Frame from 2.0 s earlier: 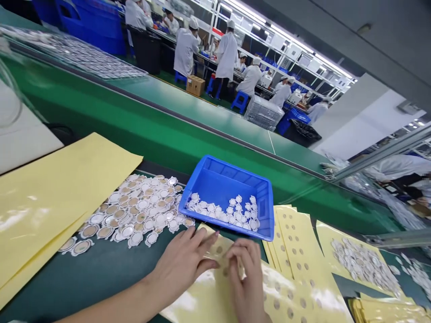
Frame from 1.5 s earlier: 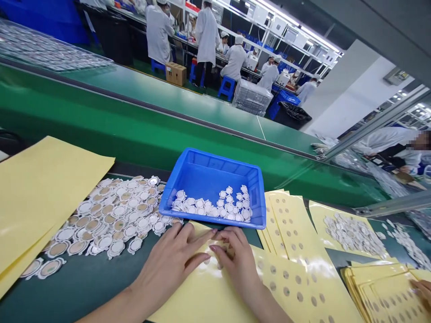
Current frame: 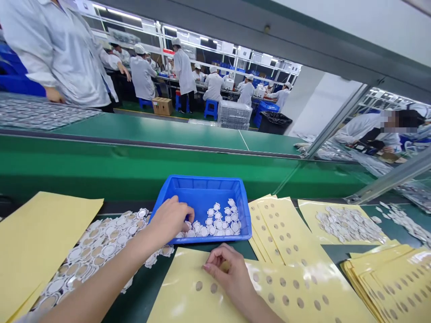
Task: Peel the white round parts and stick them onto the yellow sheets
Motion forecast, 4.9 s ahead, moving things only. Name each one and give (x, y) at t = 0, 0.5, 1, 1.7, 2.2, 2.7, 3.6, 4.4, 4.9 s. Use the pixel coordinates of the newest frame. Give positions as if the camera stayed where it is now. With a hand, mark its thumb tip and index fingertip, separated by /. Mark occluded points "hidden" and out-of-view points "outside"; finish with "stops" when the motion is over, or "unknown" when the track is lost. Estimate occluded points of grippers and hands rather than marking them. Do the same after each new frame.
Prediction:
white round plastic part: (189, 224) (197, 244) (202, 266) (203, 263) (204, 266) (204, 268) (204, 268) (207, 273) (112, 289)
left hand: (186, 224)/(190, 224) (200, 237)/(198, 239) (206, 270)/(209, 262) (207, 262)/(205, 277) (205, 259)/(203, 282) (206, 261)/(204, 285) (206, 260)/(204, 283) (208, 265)/(204, 289) (147, 265)/(147, 259)
right hand: (201, 262)/(206, 268) (208, 261)/(212, 266) (212, 265)/(215, 270) (211, 262)/(214, 269) (207, 261)/(214, 268) (203, 263)/(213, 270) (204, 263)/(213, 269) (212, 251)/(207, 260) (213, 252)/(208, 258)

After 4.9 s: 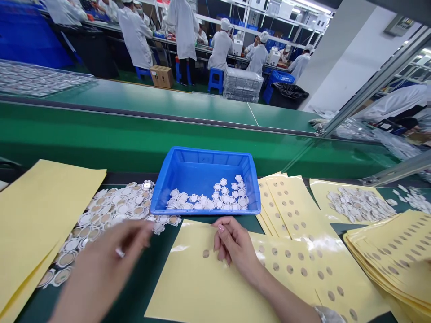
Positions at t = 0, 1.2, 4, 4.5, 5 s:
yellow sheet with round stickers: (234, 275) (240, 268) (245, 267) stops
left hand: (152, 233)/(153, 227) (205, 253)/(208, 235) unknown
right hand: (219, 224)/(214, 229) (213, 250)/(209, 243) (207, 255)/(215, 240) (205, 252)/(216, 242) (213, 249)/(217, 237)

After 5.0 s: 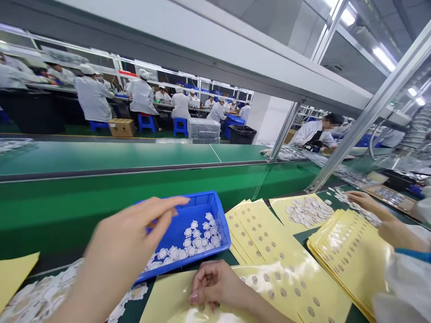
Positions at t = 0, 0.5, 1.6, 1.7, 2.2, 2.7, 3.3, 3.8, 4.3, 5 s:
thin tan round sticker: hidden hidden (198, 281) (196, 284) (193, 288) stops
left hand: (172, 215)/(182, 208) (190, 231)/(187, 233) (197, 294)/(190, 283) (200, 292)/(195, 275) (198, 298)/(196, 276) stops
right hand: (188, 310)/(195, 296) (188, 319)/(191, 299) (201, 282)/(202, 287) (199, 281)/(200, 286) (195, 283)/(199, 286) (194, 283)/(200, 285) stops

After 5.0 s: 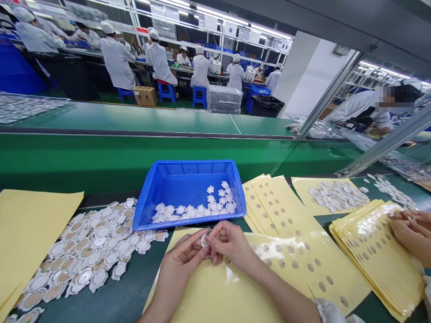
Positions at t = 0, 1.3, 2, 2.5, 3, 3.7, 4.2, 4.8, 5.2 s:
white round plastic part: hidden hidden hidden hidden hidden hidden hidden (180, 211) (197, 221)
yellow sheet with round stickers: (230, 276) (230, 276) (230, 276) (235, 278) (224, 283) (222, 286) (222, 283) stops
thin tan round sticker: hidden hidden hidden (210, 256) (210, 256) (197, 263) (198, 266) (213, 259) (222, 245)
left hand: (211, 249)/(208, 230) (209, 244)/(206, 227) (120, 260)/(118, 236) (208, 278)/(207, 245) (210, 276)/(206, 245) (205, 266)/(206, 256) (203, 269)/(200, 249) (177, 212)/(178, 209) (198, 219)/(192, 222)
right hand: (203, 238)/(211, 240) (207, 232)/(207, 239) (207, 233)/(205, 242) (215, 225)/(210, 234) (209, 230)/(214, 246) (203, 258)/(203, 258) (202, 262)/(204, 263) (202, 254)/(208, 249) (214, 236)/(215, 239)

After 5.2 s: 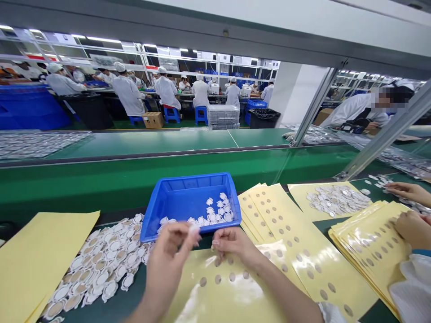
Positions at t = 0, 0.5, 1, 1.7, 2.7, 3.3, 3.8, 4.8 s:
white round plastic part: (195, 230) (204, 252) stops
thin tan round sticker: (213, 248) (204, 246) (200, 251) (198, 252) stops
left hand: (195, 228)/(191, 231) (208, 258)/(207, 244) stops
right hand: (211, 243)/(214, 248) (205, 242)/(213, 248) (201, 251)/(210, 252) (201, 252)/(211, 252) (201, 250)/(211, 252) (202, 251)/(210, 253) (202, 251)/(210, 253) (208, 237)/(210, 246)

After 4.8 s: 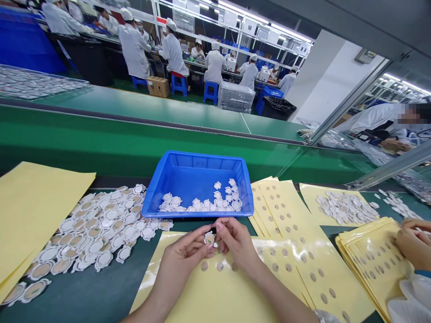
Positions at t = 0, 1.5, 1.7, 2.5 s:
white round plastic part: (209, 238) hidden (190, 251) hidden
right hand: (217, 223)/(215, 231) (220, 218)/(214, 238) (218, 220)/(214, 241) (208, 245)/(213, 247)

